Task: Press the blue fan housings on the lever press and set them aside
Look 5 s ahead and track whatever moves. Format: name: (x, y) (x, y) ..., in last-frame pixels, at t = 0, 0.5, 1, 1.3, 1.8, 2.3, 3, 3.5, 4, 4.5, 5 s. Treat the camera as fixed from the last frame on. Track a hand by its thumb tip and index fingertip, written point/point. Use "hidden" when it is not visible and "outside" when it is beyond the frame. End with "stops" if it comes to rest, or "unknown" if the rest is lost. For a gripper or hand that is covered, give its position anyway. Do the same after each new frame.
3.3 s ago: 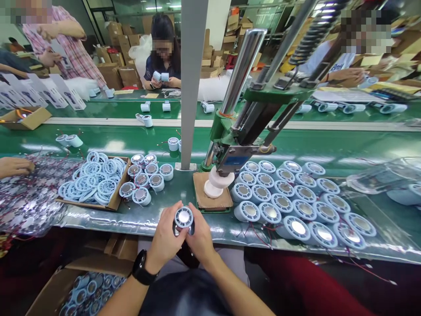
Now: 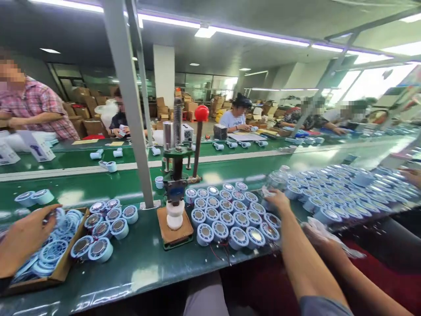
press lever with red knob: (201, 113) (201, 113) (201, 113) (201, 113) (201, 113) (201, 113) (201, 113) (206, 116) (246, 174) (203, 113) (203, 113)
blue plastic ring cover: (268, 192) (271, 201) stops
blue fan housing: hidden hidden (207, 185) (182, 272) (153, 262) (149, 261) (158, 220) (175, 215) (174, 218) (176, 218) (178, 214)
blue plastic ring cover: (57, 216) (141, 255) (140, 262) (140, 261) (132, 265) (149, 256) (158, 217) (174, 210) (174, 213) (176, 214) (179, 210)
left hand: (57, 219)/(67, 213) (134, 254)/(143, 243) (136, 274)/(142, 246) (141, 269)/(141, 247) (135, 267)/(126, 247) (146, 265)/(145, 235) (164, 226)/(160, 212) (181, 224)/(174, 202) (180, 228)/(169, 204) (55, 230)/(67, 217) unknown

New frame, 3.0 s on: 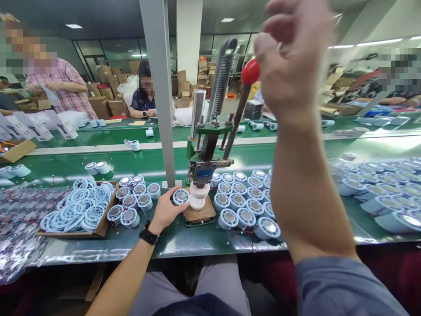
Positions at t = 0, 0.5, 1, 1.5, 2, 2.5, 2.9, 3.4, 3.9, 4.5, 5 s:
press lever with red knob: (251, 72) (254, 76) (320, 157) (253, 70) stops
blue fan housing: (180, 198) (197, 196) (195, 199) (198, 201) (205, 196) (350, 212) (321, 211) stops
blue plastic ring cover: (180, 196) (197, 192) (195, 195) (198, 196) (205, 193) (352, 208) (323, 210) stops
blue fan housing: hidden hidden hidden hidden hidden hidden hidden (241, 152) (193, 236) (178, 235) (177, 235)
blue plastic ring cover: hidden hidden hidden hidden hidden (155, 229) (165, 223) (169, 226) (166, 228) (178, 231) (177, 232)
left hand: (186, 206)/(182, 191) (204, 205)/(196, 184) (203, 209)/(191, 185) (94, 197)/(102, 187) unknown
right hand: (255, 54)/(252, 38) (256, 61)/(239, 66) (277, 175)/(286, 149) (194, 200)/(210, 182) (196, 202)/(207, 187) (340, 199)/(351, 198) (247, 159)/(252, 154) (240, 157)/(241, 152) (201, 253)/(182, 237) (178, 240)/(180, 219) (178, 241)/(182, 218)

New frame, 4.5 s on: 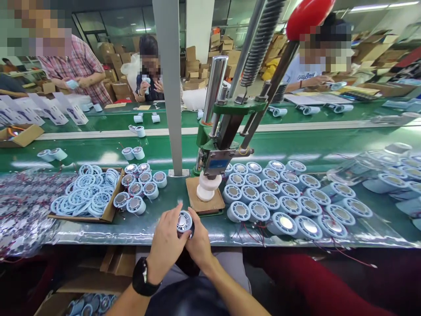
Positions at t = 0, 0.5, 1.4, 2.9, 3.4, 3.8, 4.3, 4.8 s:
press lever with red knob: (309, 16) (309, 16) (309, 16) hidden (293, 24) (308, 7) (304, 14) (304, 14)
blue fan housing: (184, 224) (183, 224) (182, 224) (206, 190) (206, 190) (206, 190) (206, 193) (176, 185)
blue plastic ring cover: (184, 220) (183, 221) (182, 221) (206, 184) (206, 184) (206, 184) (207, 188) (175, 181)
blue fan housing: (128, 154) (128, 154) (128, 154) (128, 154) (152, 153) (155, 166) (168, 214) (168, 214)
left hand: (182, 229)/(182, 204) (181, 228)/(184, 206) (185, 229)/(178, 209) (151, 151)/(147, 140) (164, 154)/(161, 149) (155, 174)/(158, 165) (137, 205)/(151, 190) (96, 193)/(97, 192)

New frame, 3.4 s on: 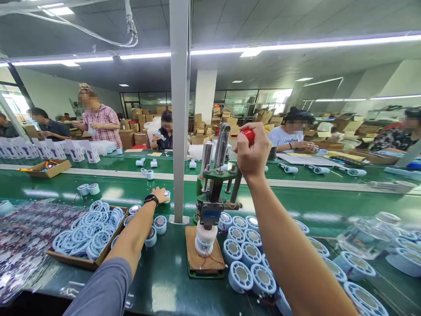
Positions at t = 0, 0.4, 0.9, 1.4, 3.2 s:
blue fan housing: (205, 243) (205, 243) (206, 245) (176, 231) (179, 230)
blue plastic ring cover: (205, 236) (205, 236) (206, 239) (176, 227) (179, 226)
blue fan housing: (159, 196) (161, 209) (164, 266) (164, 266) (175, 284)
blue plastic ring cover: hidden hidden hidden (100, 220) (176, 280)
left hand: (169, 197)/(166, 192) (158, 216)/(163, 207) (135, 248)/(151, 233) (102, 228)/(102, 228) (175, 293)/(174, 265)
right hand: (241, 135)/(238, 134) (246, 162)/(253, 140) (198, 240)/(220, 226) (177, 236)/(171, 222) (183, 296)/(176, 264)

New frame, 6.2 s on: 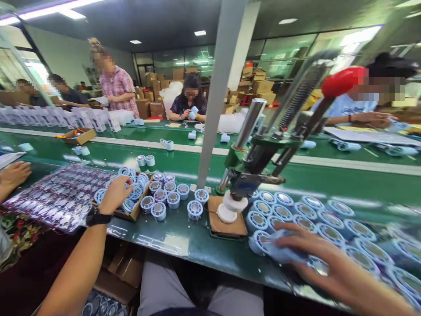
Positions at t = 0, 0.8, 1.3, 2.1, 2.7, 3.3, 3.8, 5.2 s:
press lever with red knob: (343, 82) (343, 82) (343, 82) (343, 82) (339, 70) (361, 66) outside (343, 83)
blue fan housing: (201, 197) (201, 197) (201, 197) (201, 197) (201, 197) (201, 197) (201, 197) (191, 218)
blue plastic ring cover: (201, 195) (201, 195) (201, 195) (201, 195) (201, 195) (201, 195) (201, 195) (191, 216)
blue fan housing: (195, 211) (195, 211) (195, 211) (195, 211) (195, 211) (195, 211) (195, 211) (176, 228)
blue plastic ring cover: (195, 207) (195, 207) (195, 207) (195, 207) (195, 207) (195, 207) (195, 207) (176, 226)
blue fan housing: (282, 247) (228, 248) (228, 247) (208, 246) (207, 243) (231, 207) (231, 210) (190, 239)
blue plastic ring cover: (129, 183) (189, 239) (186, 235) (208, 242) (207, 241) (233, 202) (232, 205) (190, 236)
left hand: (132, 183)/(130, 186) (189, 246)/(190, 223) (188, 243)/(183, 220) (208, 249)/(206, 222) (211, 249)/(206, 230) (243, 215)/(235, 200) (237, 221)/(224, 193) (174, 233)/(173, 213)
right hand: (290, 247)/(281, 239) (225, 251)/(230, 236) (224, 253)/(228, 238) (208, 253)/(215, 227) (382, 30)/(334, 52) outside/(328, 90) (333, 285)/(335, 296) (193, 256)/(180, 219)

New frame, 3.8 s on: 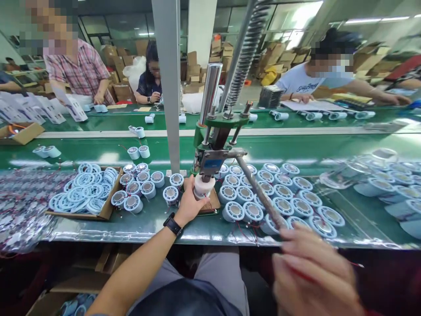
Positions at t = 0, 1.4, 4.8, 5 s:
press lever with red knob: (309, 268) (283, 37) stops
blue fan housing: (176, 182) (166, 206) hidden hidden
blue plastic ring cover: (176, 179) (166, 204) hidden hidden
blue fan housing: (170, 196) (152, 220) hidden hidden
blue plastic ring cover: (170, 193) (152, 217) hidden hidden
blue fan housing: (202, 190) (166, 226) hidden hidden
blue plastic ring cover: (203, 185) (166, 224) hidden hidden
left hand: (208, 199)/(195, 175) (150, 225)/(146, 206) (166, 222)/(164, 207) (166, 223)/(167, 205)
right hand: (276, 242)/(278, 250) (171, 241)/(154, 210) unknown

